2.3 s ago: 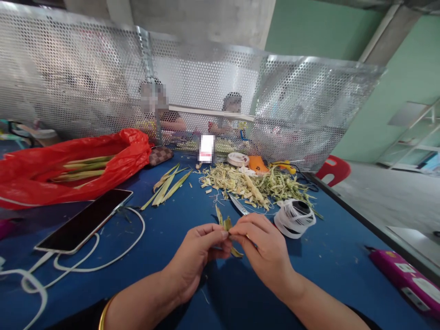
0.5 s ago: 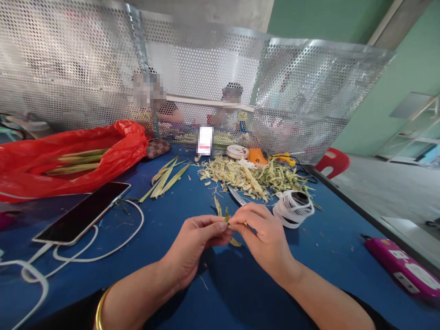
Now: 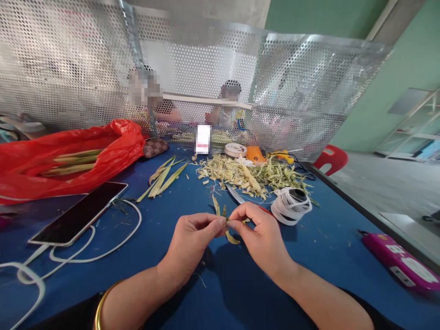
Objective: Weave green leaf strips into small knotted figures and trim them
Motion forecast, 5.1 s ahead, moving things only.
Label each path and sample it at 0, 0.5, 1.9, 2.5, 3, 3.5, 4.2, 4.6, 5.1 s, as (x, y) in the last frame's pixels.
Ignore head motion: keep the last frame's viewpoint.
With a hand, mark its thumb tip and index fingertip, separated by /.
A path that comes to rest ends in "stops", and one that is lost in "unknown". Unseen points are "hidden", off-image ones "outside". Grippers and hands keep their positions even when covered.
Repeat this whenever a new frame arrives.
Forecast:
small woven leaf piece: (226, 223) (226, 219) (240, 207) (235, 201) (223, 186) (215, 181) (215, 181) (217, 182) (219, 179)
left hand: (226, 219)/(229, 229) (227, 222)/(230, 227) (240, 204)/(238, 215) (236, 199)/(233, 209) (225, 186)/(225, 193) (217, 180)/(217, 185) (221, 183)/(220, 192) (219, 187)/(221, 191) (221, 181)/(219, 186)
right hand: (231, 219)/(233, 226) (230, 216)/(228, 219) (241, 202)/(241, 209) (245, 207)/(245, 209) (263, 227)/(251, 202) (246, 216)/(242, 191) (241, 221)/(241, 203) (241, 219)/(239, 206) (244, 210)/(245, 197)

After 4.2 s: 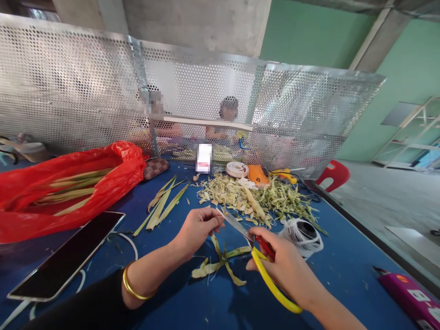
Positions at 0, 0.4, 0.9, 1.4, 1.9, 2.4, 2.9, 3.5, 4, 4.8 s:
small woven leaf piece: (221, 214) (222, 215) (225, 213) (224, 212) (221, 213) (223, 219) (223, 218) (223, 220) (222, 217) (239, 233)
left hand: (227, 217)/(226, 227) (225, 221)/(226, 226) (227, 216)/(225, 221) (223, 211)/(220, 217) (218, 219)/(217, 219) (221, 227)/(220, 225) (220, 226)/(220, 223) (223, 228)/(222, 226) (221, 220)/(220, 220) (241, 233)/(236, 239)
right hand: (249, 262)/(248, 237) (249, 261)/(246, 241) (252, 248)/(251, 229) (249, 252)/(249, 232) (250, 254)/(252, 226) (257, 251)/(254, 226) (255, 252)/(254, 226) (260, 253)/(254, 229) (258, 252)/(254, 227) (262, 254)/(263, 247)

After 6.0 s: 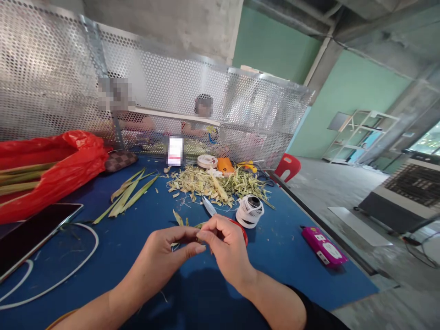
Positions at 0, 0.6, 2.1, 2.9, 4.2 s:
small woven leaf piece: (201, 238) (198, 241) (190, 237) (209, 237) (190, 215)
spool of white string: (250, 211) (250, 211) (250, 211) (250, 211) (261, 204)
left hand: (204, 244)/(205, 244) (196, 242)/(195, 259) (191, 234)/(195, 243) (209, 233)/(211, 239) (191, 218)/(192, 221)
right hand: (200, 233)/(202, 241) (241, 220)/(239, 219) unknown

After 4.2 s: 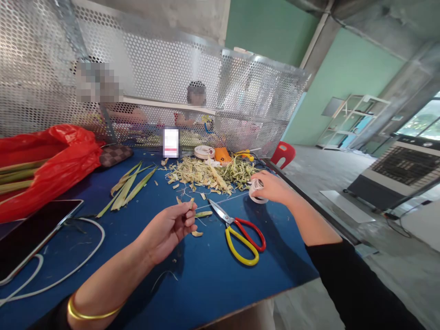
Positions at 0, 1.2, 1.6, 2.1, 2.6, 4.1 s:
small woven leaf piece: (192, 204) (182, 205) (183, 205) (184, 226) (183, 241) hidden
red and yellow handled scissors: (234, 227) (265, 237) (252, 226) stops
left hand: (193, 206)/(195, 208) (187, 208)/(190, 210) (189, 208)/(192, 211) (189, 226)/(185, 241) (187, 243)/(182, 257) (178, 214)/(181, 210)
right hand: (253, 194)/(251, 181) (265, 247)/(258, 240) (251, 221)/(247, 225) (260, 237)/(257, 220) (205, 248)/(207, 261) (195, 213)/(196, 223)

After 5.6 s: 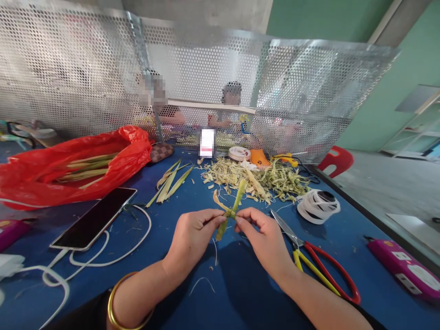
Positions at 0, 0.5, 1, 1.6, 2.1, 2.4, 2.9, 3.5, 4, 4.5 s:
knotted leaf figure with long ends: (230, 214) (230, 217) (230, 217) (231, 220) (231, 222) (227, 221) (231, 229) (237, 235) (241, 237) (241, 234)
left hand: (225, 217)/(230, 218) (224, 220)/(231, 221) (226, 215)/(227, 220) (228, 219)/(229, 220) (228, 219)/(228, 219) (227, 217)/(225, 218) (232, 225)/(230, 228) (241, 233)/(239, 239) (245, 238)/(241, 235) (243, 241)/(239, 239)
right hand: (238, 217)/(235, 223) (233, 220)/(229, 216) (233, 223)/(230, 217) (235, 224)/(232, 220) (233, 224)/(235, 223) (237, 231)/(231, 227) (239, 236)/(230, 240) (237, 224)/(237, 232) (241, 223)/(237, 229) (239, 223)/(243, 233)

